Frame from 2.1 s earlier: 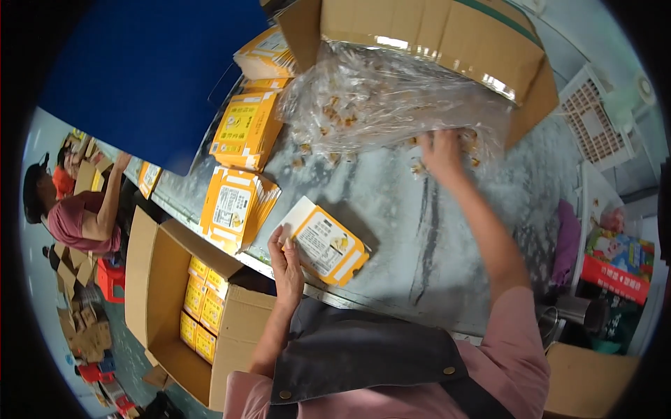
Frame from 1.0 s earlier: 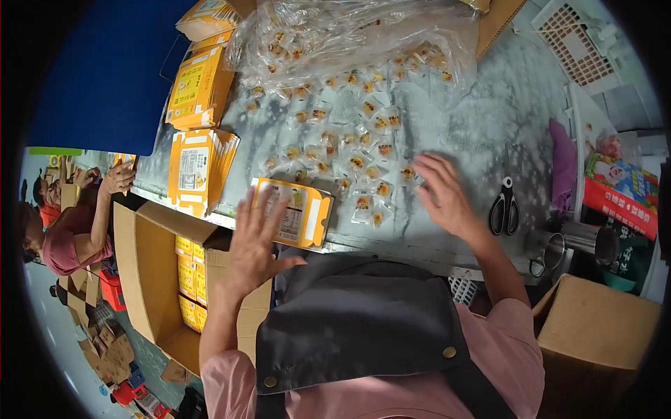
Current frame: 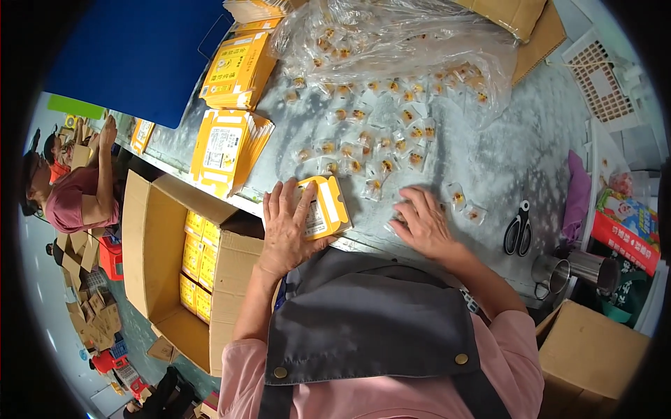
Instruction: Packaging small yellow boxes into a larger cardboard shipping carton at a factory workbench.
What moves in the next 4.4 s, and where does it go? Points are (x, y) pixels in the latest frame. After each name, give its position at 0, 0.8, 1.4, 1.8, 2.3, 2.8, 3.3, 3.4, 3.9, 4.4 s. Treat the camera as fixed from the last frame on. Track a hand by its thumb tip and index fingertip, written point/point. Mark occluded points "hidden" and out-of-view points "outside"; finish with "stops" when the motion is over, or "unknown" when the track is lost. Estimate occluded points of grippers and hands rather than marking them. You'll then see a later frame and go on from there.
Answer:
yellow candy box: (309, 208) (323, 180) (363, 194) (364, 200) (329, 188) (278, 190) (288, 198) (291, 196) (293, 198) (325, 214)
bunch of wrapped candies: (425, 213) (431, 202) (420, 212) (423, 207) (412, 206) (415, 207) (408, 205) (406, 205) (404, 204) (428, 212)
left hand: (332, 239)/(314, 184) (348, 211)/(335, 154) (370, 231)/(389, 174) (366, 237)/(381, 176) (327, 209)/(363, 167) (285, 222)/(274, 162) (295, 231)/(280, 171) (296, 230)/(283, 169) (301, 231)/(286, 169) (327, 249)/(322, 185)
right hand: (394, 223)/(400, 207) (402, 226)/(401, 201) (409, 235)/(412, 186) (425, 238)/(441, 185) (422, 238)/(443, 181) (445, 236)/(464, 189) (437, 222)/(441, 197) (426, 220)/(427, 191) (416, 208)/(417, 194) (419, 152)/(421, 143)

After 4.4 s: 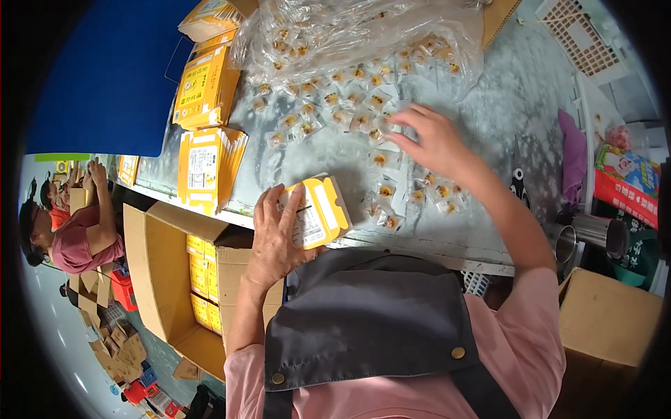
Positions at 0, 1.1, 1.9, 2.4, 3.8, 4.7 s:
yellow candy box: (309, 215) (347, 196) (339, 198) (335, 190) (370, 183) (358, 202)
bunch of wrapped candies: (414, 197) (393, 191) hidden hidden hidden hidden
left hand: (319, 249)/(301, 187) (353, 231)/(351, 168) (348, 230)/(340, 169) (352, 219)/(328, 165) (340, 181)/(324, 156) (337, 186)/(327, 184)
right hand: (394, 136)/(396, 126) (386, 213)/(386, 162) (389, 178)/(384, 166) (400, 169)/(396, 158) (402, 159)/(387, 151) (370, 167)/(373, 170)

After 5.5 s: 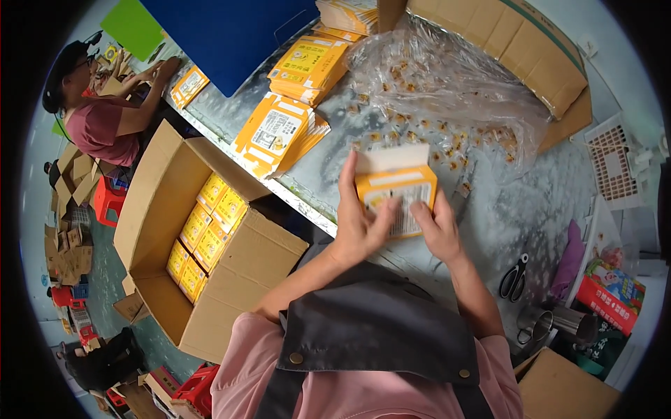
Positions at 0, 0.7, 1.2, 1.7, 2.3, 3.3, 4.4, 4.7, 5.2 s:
yellow candy box: (396, 195) (332, 182) (250, 232) (194, 209) (211, 186) stops
yellow candy box: (273, 133) (273, 133) (273, 133) (273, 133) (273, 133) (316, 121) (393, 193) (383, 199) (385, 198)
left hand: (389, 195)/(350, 152) (306, 225)/(278, 176) (263, 264)/(226, 203) (213, 221)/(187, 193) (232, 193)/(212, 176) (297, 138)/(274, 123) (378, 192)/(358, 172) (347, 183)/(359, 191) (355, 185)/(357, 202)
right hand: (415, 200)/(414, 176) (345, 176)/(316, 196) (277, 190)/(265, 208) (303, 202)/(299, 214) (309, 196)/(309, 203) (347, 134)/(347, 123) (410, 204)/(409, 195) (407, 212)/(400, 201) (404, 207)/(399, 197)

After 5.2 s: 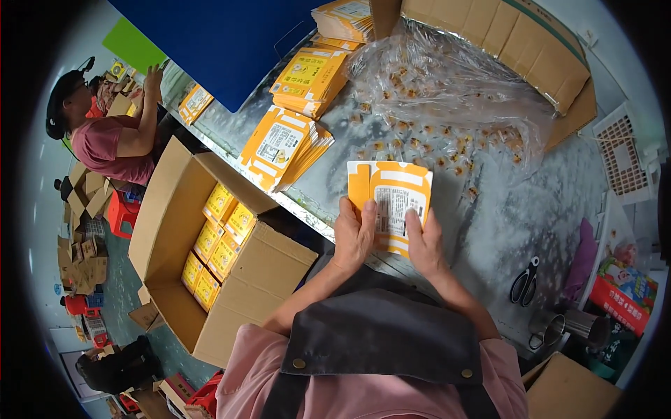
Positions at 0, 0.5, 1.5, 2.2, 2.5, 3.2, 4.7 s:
yellow candy box: (390, 207) (385, 215) (384, 226) (406, 235) (396, 235) (391, 217) (396, 224)
left hand: (359, 196)/(363, 212) (342, 192)/(348, 209) (356, 191)/(353, 206) (390, 226)/(380, 208) (366, 212)/(357, 193) (372, 208)/(360, 181) (390, 209)/(381, 205)
right hand: (409, 216)/(404, 206) (434, 195)/(421, 193) (417, 214)/(404, 215) (425, 219)/(416, 216) (438, 217)/(430, 193) (423, 192)/(414, 175) (412, 201)/(416, 205)

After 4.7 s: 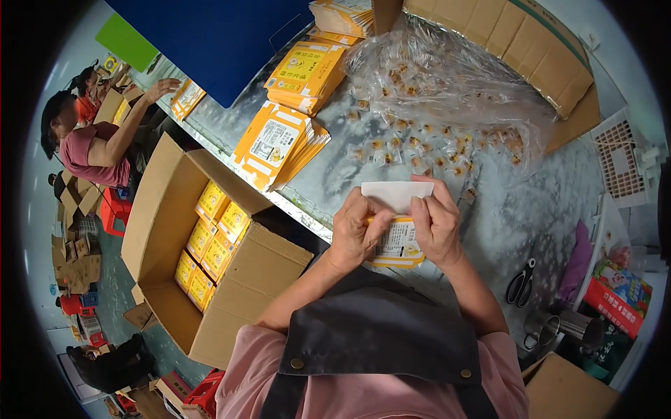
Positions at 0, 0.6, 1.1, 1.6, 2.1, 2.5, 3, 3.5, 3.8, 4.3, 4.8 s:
yellow candy box: (396, 228) (386, 222) (385, 226) (366, 230) (364, 230) (367, 228) (396, 205) (402, 216) (397, 222) (397, 221) (408, 216)
bunch of wrapped candies: (430, 160) (430, 160) (430, 160) (436, 168) (433, 183) (439, 208) (440, 223) (444, 221) (441, 219) (430, 223) hidden
left hand: (390, 212)/(380, 208) (353, 220)/(319, 183) (380, 265)/(391, 204) (364, 267)/(364, 207) (363, 266)/(362, 207) (366, 262)/(366, 204) (384, 240)/(402, 181) (390, 251)/(409, 192) (389, 255)/(402, 198) (392, 254)/(400, 197) unknown
right hand: (413, 204)/(416, 208) (400, 213)/(399, 203) (450, 195)/(455, 178) (429, 175)/(437, 160) (421, 177)/(427, 155) (423, 208)/(423, 182) (438, 249)/(452, 201) (442, 247)/(457, 214) (436, 231)/(449, 206) (456, 202)/(453, 193) (430, 246)/(431, 236)

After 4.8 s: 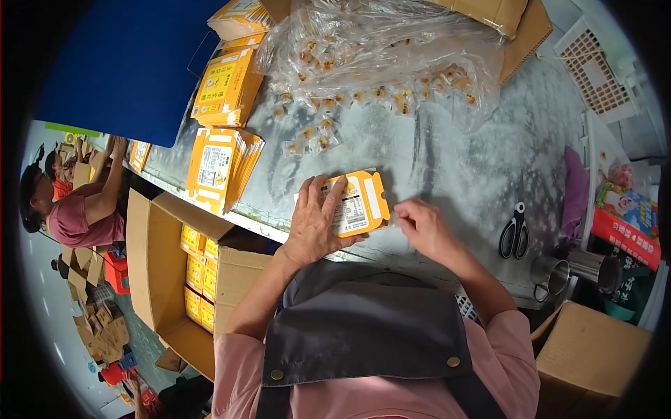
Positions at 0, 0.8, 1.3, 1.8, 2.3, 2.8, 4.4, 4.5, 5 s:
yellow candy box: (358, 197) (372, 182) (369, 204) (365, 214) (357, 207) (367, 183) (220, 236) (209, 238) (209, 243)
right hand: (397, 219)/(396, 208) (401, 185)/(409, 148) (398, 183)/(391, 175) (385, 188)/(381, 187) (377, 189)/(384, 155) (363, 173)/(334, 195) (264, 207)/(270, 209) (253, 177)/(259, 175) (240, 169)/(243, 173)

